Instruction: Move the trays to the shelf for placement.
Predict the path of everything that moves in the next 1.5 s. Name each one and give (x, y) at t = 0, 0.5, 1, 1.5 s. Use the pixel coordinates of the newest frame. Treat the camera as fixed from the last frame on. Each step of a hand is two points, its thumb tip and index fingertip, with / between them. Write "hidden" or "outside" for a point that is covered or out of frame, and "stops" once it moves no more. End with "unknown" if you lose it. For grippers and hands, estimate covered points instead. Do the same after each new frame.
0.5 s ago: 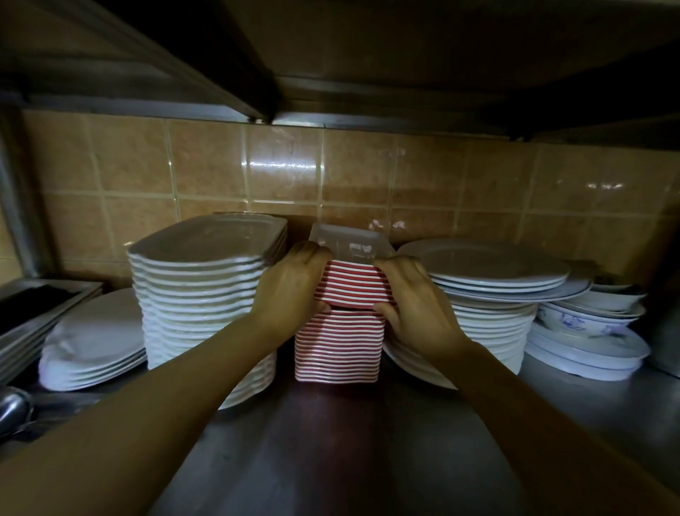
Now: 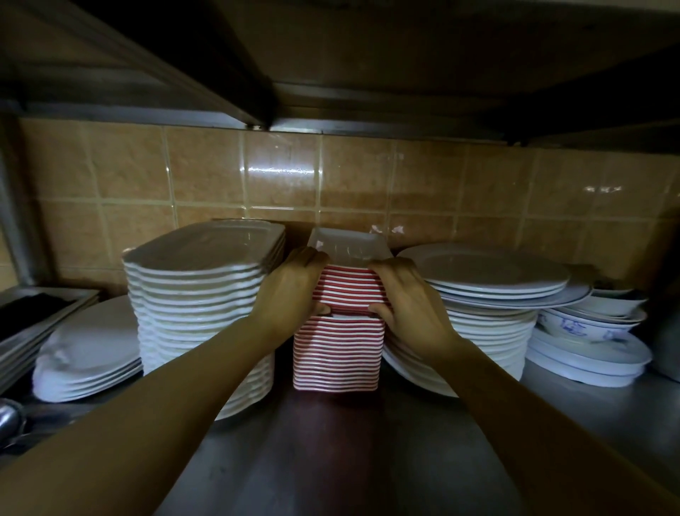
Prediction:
left hand: (327, 308)/(324, 263) (321, 298)/(317, 260) (312, 297)/(316, 263) (316, 308)/(318, 261)

